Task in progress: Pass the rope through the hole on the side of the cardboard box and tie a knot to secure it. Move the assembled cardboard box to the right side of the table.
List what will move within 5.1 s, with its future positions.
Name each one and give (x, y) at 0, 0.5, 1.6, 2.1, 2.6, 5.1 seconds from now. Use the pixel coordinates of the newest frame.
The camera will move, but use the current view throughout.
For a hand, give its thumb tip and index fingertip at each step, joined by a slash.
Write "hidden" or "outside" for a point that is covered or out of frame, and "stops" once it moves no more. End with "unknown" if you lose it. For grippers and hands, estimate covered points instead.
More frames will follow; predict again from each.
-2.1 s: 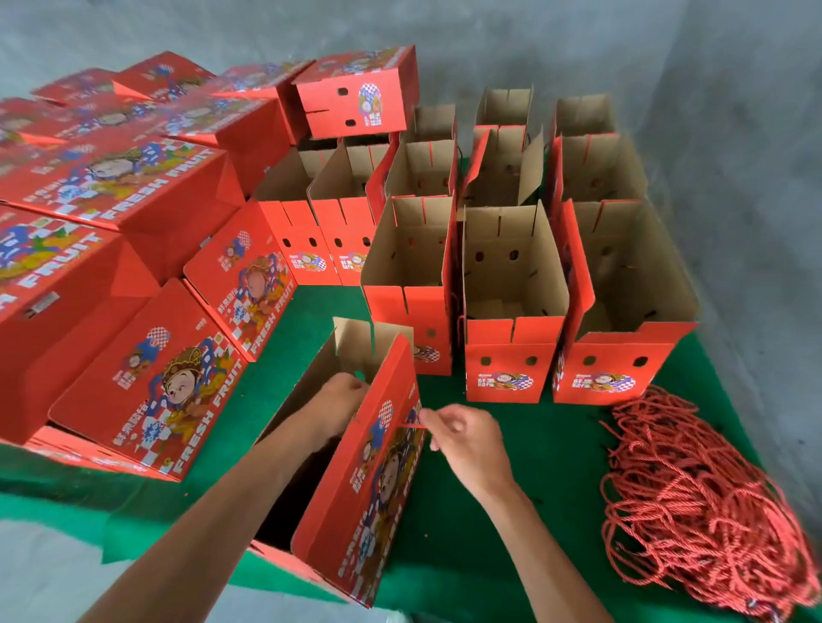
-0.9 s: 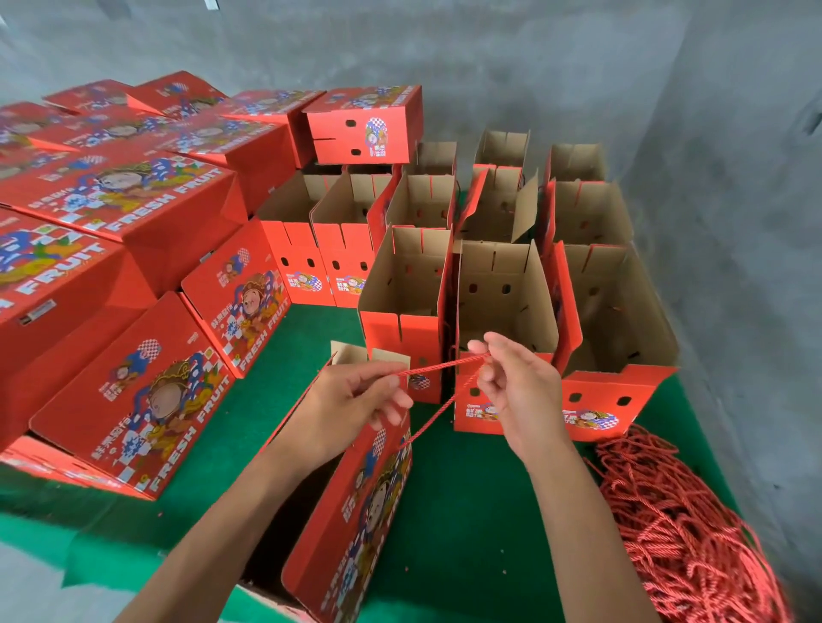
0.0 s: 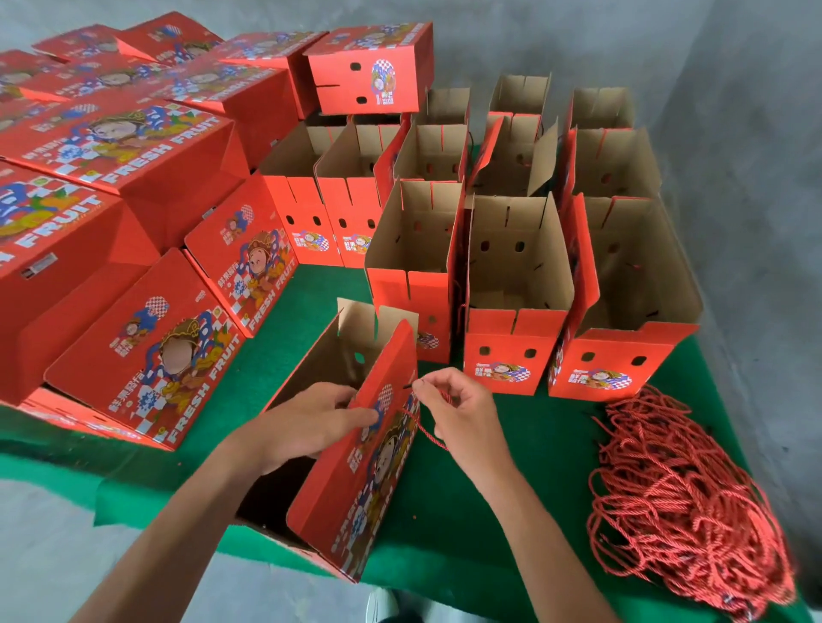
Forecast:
red cardboard fruit box: (337, 447) (290, 424) (280, 415) (294, 403) (290, 406) outside
short red rope: (428, 430) (378, 436) (352, 392) (346, 380) (354, 382) outside
left hand: (381, 407)/(380, 412) (290, 366)/(308, 394) (343, 358)/(354, 390) (340, 399)/(344, 401) (328, 414)/(323, 396) outside
right hand: (415, 383)/(414, 395) (349, 455)/(345, 465) (340, 451)/(335, 411) (353, 413)/(340, 407) (356, 440)/(357, 448) (409, 189)/(408, 147)

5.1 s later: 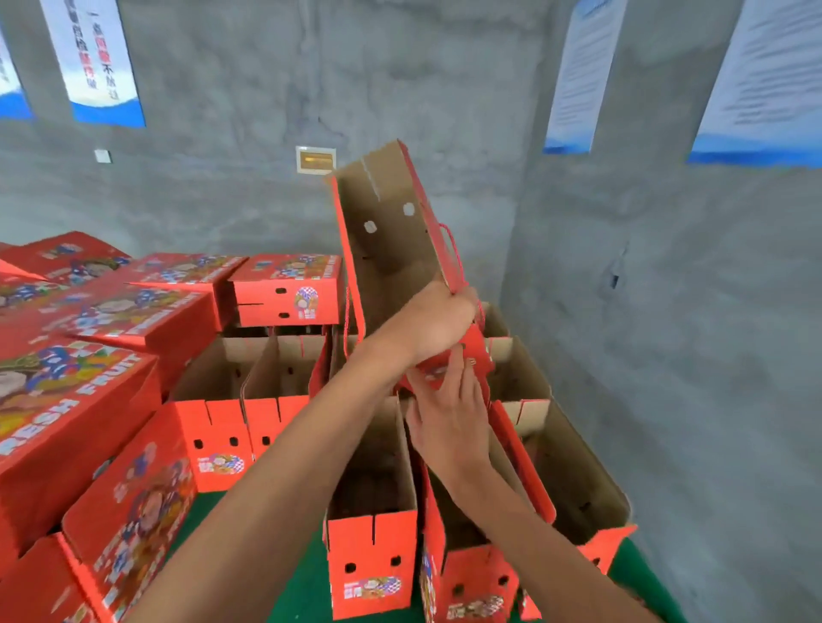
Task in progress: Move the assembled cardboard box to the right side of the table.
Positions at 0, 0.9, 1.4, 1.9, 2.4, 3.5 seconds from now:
red cardboard fruit box: (408, 267) (474, 294) stops
red cardboard fruit box: (283, 396) (283, 396) (283, 396) (289, 402) (279, 464) outside
left hand: (468, 289)/(476, 297) (450, 287)/(453, 288) (391, 297)/(393, 298) (312, 387)/(300, 375) (310, 469)/(307, 465) outside
right hand: (376, 431)/(372, 392) (476, 329)/(477, 319) (416, 315)/(416, 312) (312, 383)/(314, 375) (323, 406)/(328, 395) outside

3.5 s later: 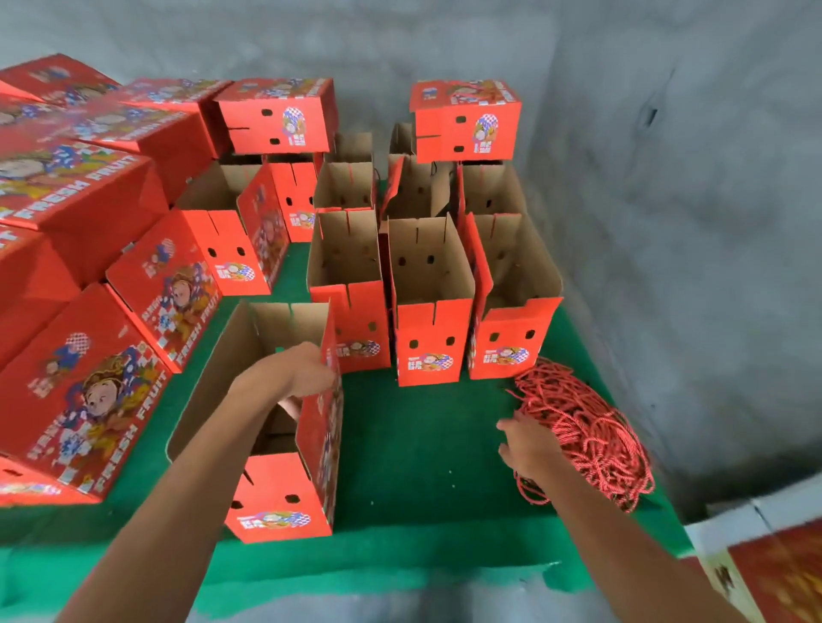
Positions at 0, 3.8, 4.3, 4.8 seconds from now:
red cardboard fruit box: (267, 417) hidden hidden (289, 449)
right hand: (502, 442)/(498, 421) (465, 448)/(470, 440) (449, 486)/(438, 473) (424, 442)/(419, 438)

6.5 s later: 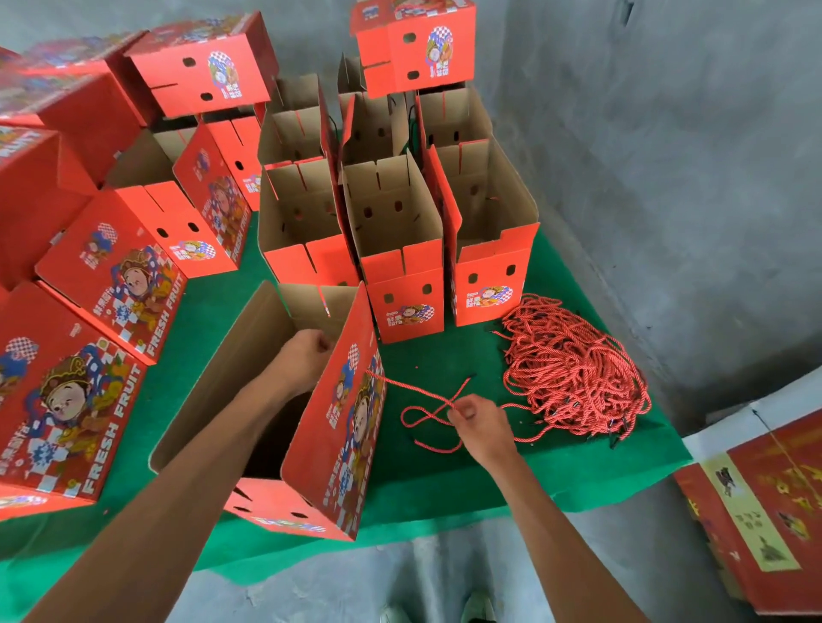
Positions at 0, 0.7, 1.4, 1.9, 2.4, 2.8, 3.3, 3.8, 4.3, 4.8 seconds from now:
red cardboard fruit box: (285, 411) (291, 409) (281, 420) (283, 419) (285, 418) (274, 414) (281, 386) (245, 440) (274, 441) (273, 443)
short red rope: (430, 396) (405, 402) (386, 433) (392, 425) (380, 440) (303, 480) (308, 468) hidden hidden hidden
short red rope: (430, 415) (430, 415) (430, 415) (430, 415) (431, 420) (430, 408) (395, 392) (414, 410) (446, 403) (456, 388)
left hand: (330, 350)/(328, 359) (352, 390)/(356, 409) (344, 367)/(353, 398) unknown
right hand: (450, 411)/(453, 410) (396, 437)/(400, 440) (352, 453)/(350, 457) (348, 447)/(349, 461) (442, 424)/(461, 408) (453, 405)/(465, 403) (397, 336)/(400, 327) (387, 343)/(379, 344) (354, 378)/(355, 395) (358, 382)/(360, 387)

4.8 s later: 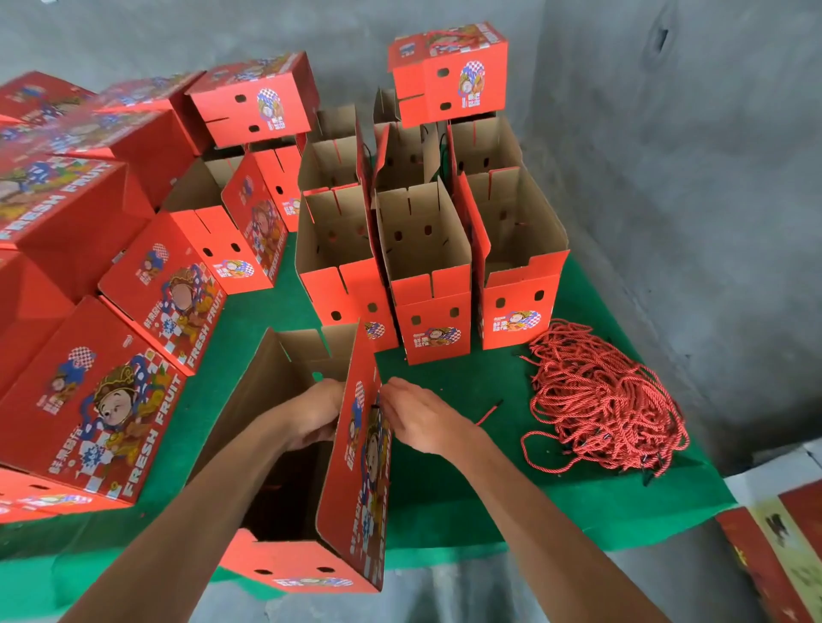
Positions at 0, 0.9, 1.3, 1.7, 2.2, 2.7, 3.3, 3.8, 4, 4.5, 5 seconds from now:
red cardboard fruit box: (303, 460) (292, 462) (292, 462) (292, 462) (292, 462) (283, 458) (288, 457) (262, 445) (263, 433) (246, 393) (88, 157)
short red rope: (483, 417) (386, 359) (408, 345) (378, 393) (368, 400) (380, 429) (374, 432) (323, 417) (332, 420) hidden hidden
left hand: (371, 390)/(375, 412) (365, 280)/(365, 302) (401, 354)/(417, 355) (385, 334)/(377, 318) (371, 374)/(352, 363) (337, 414)/(348, 435) (364, 474)/(358, 466) (317, 368)/(326, 421) (341, 454)/(337, 435) (285, 360)/(280, 377) (137, 131)/(138, 168)
right hand: (385, 403)/(386, 408) (413, 288)/(400, 292) (434, 306)/(437, 285) (388, 332)/(374, 331) (387, 386)/(383, 392) (370, 464)/(362, 473) (366, 478)/(365, 481) (337, 480)/(353, 471) (337, 475)/(347, 482) (324, 488)/(280, 446) (231, 302)/(186, 256)

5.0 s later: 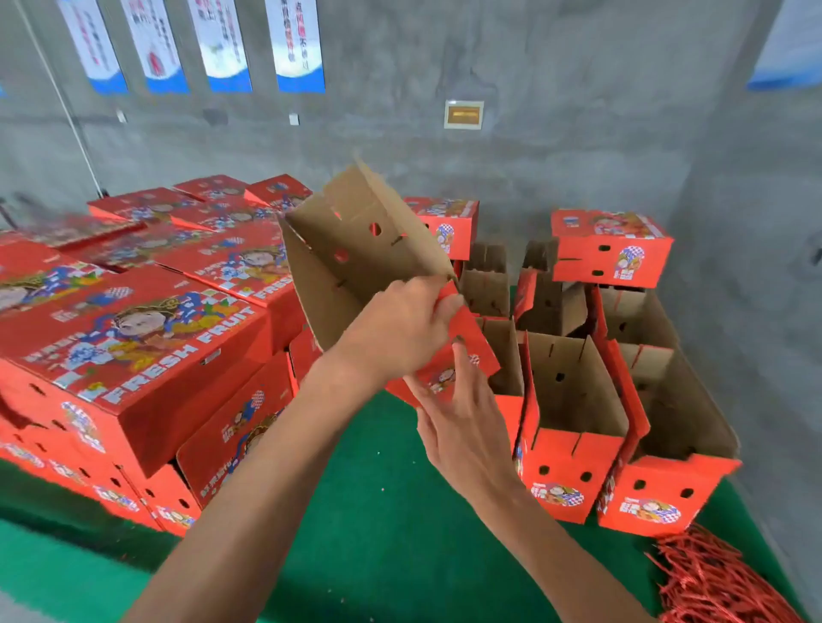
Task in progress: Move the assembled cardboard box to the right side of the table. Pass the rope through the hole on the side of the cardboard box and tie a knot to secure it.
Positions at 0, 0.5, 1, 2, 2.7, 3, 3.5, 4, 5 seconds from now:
red cardboard fruit box: (388, 285) (621, 248) (622, 275) (596, 284) stops
red cardboard fruit box: (379, 314) (379, 314) (379, 314) (376, 307) (404, 343) (397, 400) (393, 456) (411, 494) (436, 514)
short red rope: hidden hidden hidden hidden hidden hidden hidden outside (641, 622)
left hand: (458, 294)/(441, 313) (576, 281)/(591, 257) (598, 293)/(597, 269) (392, 310)/(382, 309) (426, 343)/(430, 334) (428, 435)/(436, 416) (442, 465)/(464, 445) (494, 506)/(498, 495) (539, 483)/(531, 495)
right hand: (426, 412)/(413, 367) (603, 342)/(597, 320) (618, 335)/(621, 326) (461, 294)/(463, 304) (495, 316)/(498, 333) (527, 345)/(532, 360) (559, 412)/(561, 432) (634, 606)/(632, 577) (572, 606)/(584, 619)

